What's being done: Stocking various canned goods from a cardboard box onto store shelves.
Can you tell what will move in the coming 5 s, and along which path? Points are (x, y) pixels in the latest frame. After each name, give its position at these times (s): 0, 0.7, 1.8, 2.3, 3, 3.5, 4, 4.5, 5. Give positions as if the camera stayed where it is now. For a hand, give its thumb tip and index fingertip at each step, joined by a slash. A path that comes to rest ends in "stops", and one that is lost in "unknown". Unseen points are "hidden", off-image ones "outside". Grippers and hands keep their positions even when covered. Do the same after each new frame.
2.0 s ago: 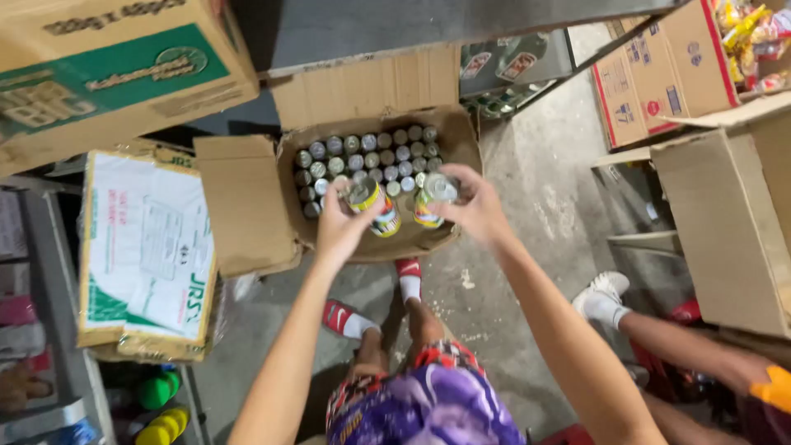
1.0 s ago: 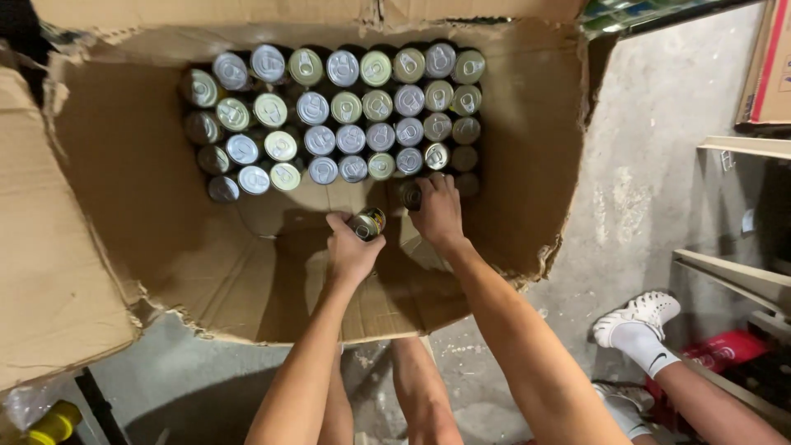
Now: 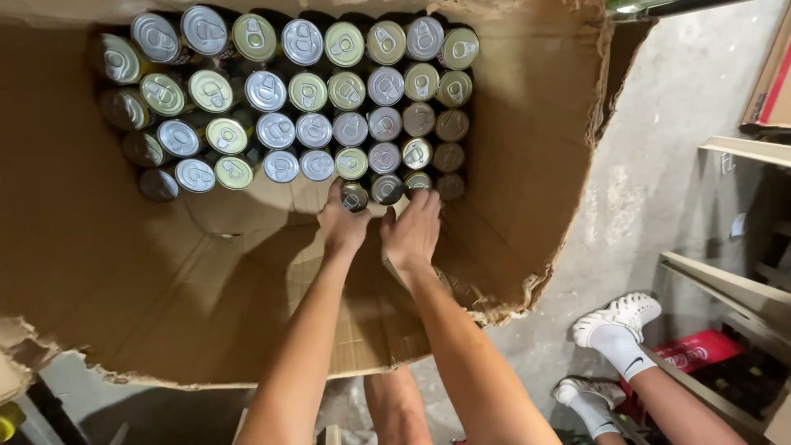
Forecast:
left hand: (367, 208)/(339, 176) (361, 229)/(341, 201) unknown
right hand: (387, 216)/(414, 197) (405, 217)/(416, 213) unknown

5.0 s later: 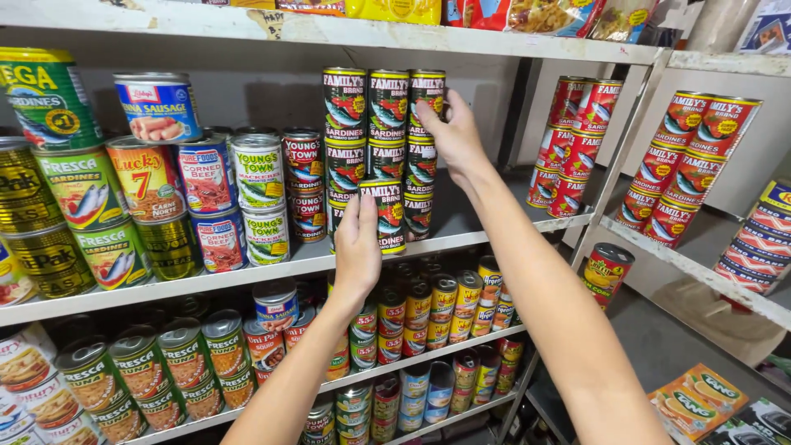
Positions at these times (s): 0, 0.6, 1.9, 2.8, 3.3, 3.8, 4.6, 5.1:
black Family's sardine can: (383, 218) (387, 231) outside outside outside outside outside outside
black Family's sardine can: (426, 103) (492, 136) outside outside outside outside outside outside
left hand: (365, 199)/(381, 203) (367, 210)/(392, 212) outside outside outside outside outside outside
right hand: (417, 103)/(421, 89) (492, 129)/(507, 108) outside outside outside outside outside outside

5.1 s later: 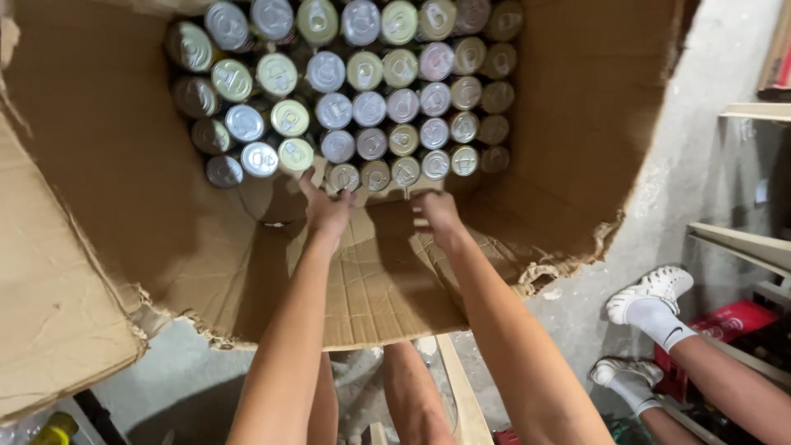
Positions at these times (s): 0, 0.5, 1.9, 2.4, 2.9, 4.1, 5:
left hand: (347, 193)/(314, 169) (307, 204)/(299, 174) unknown
right hand: (421, 196)/(414, 192) (449, 197)/(406, 195) unknown

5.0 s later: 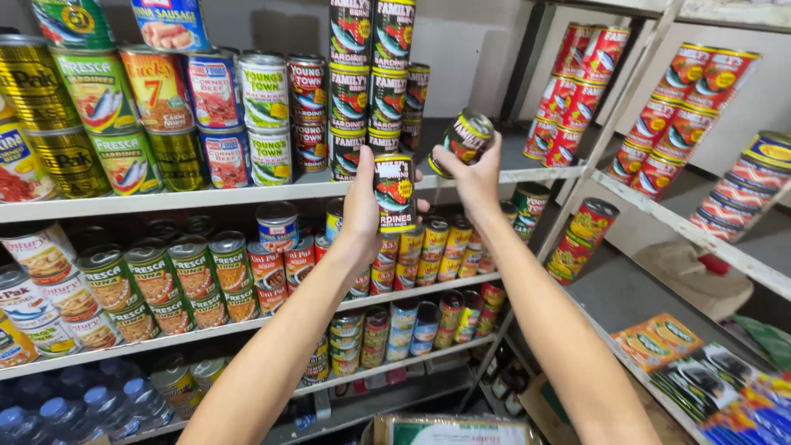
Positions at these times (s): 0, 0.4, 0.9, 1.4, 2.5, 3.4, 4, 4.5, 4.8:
black Family's sardine can: (394, 193) (455, 250) outside outside outside outside outside outside outside
black Family's sardine can: (461, 143) (525, 250) outside outside outside outside stops
left hand: (362, 150)/(410, 166) (433, 203)/(470, 214) (649, 422)/(668, 439) outside outside outside outside outside outside
right hand: (436, 154)/(471, 127) (566, 224)/(512, 231) outside outside outside outside outside outside outside

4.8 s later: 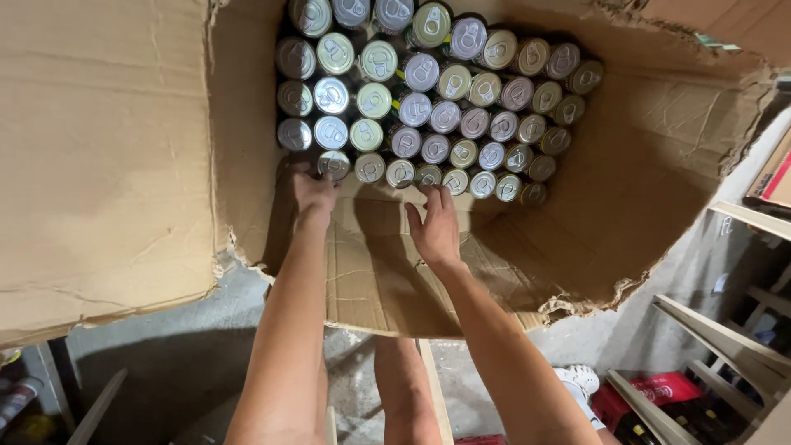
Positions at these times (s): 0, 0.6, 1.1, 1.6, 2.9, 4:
left hand: (333, 174)/(313, 162) (331, 184)/(312, 161) (309, 193)/(307, 181) outside/(14, 265) unknown
right hand: (408, 207)/(420, 186) (409, 218)/(420, 205) (420, 235)/(432, 218) (217, 364)/(188, 278) unknown

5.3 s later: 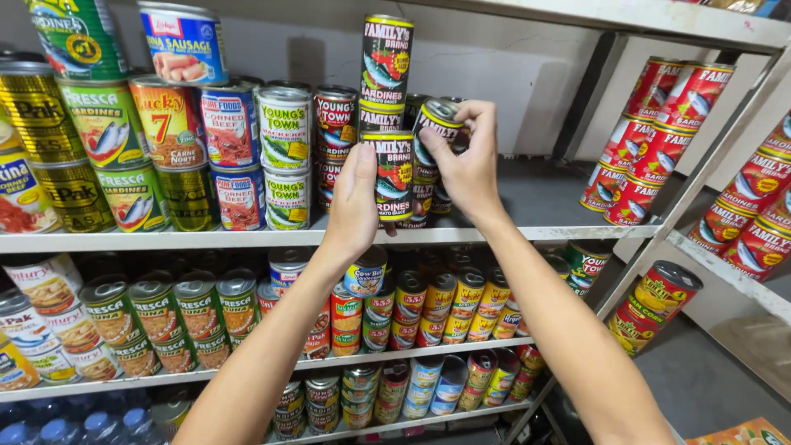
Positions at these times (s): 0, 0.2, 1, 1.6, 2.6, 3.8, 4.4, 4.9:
black Family's sardine can: (391, 177) (380, 183) (470, 393) outside outside outside hidden hidden
black Family's sardine can: (435, 138) (468, 138) (551, 417) outside outside outside outside outside
left hand: (364, 148)/(390, 156) (354, 156)/(385, 162) (462, 354)/(487, 354) outside outside outside outside outside
right hand: (425, 132)/(455, 118) (470, 123)/(503, 118) (603, 403)/(570, 372) outside outside outside outside outside

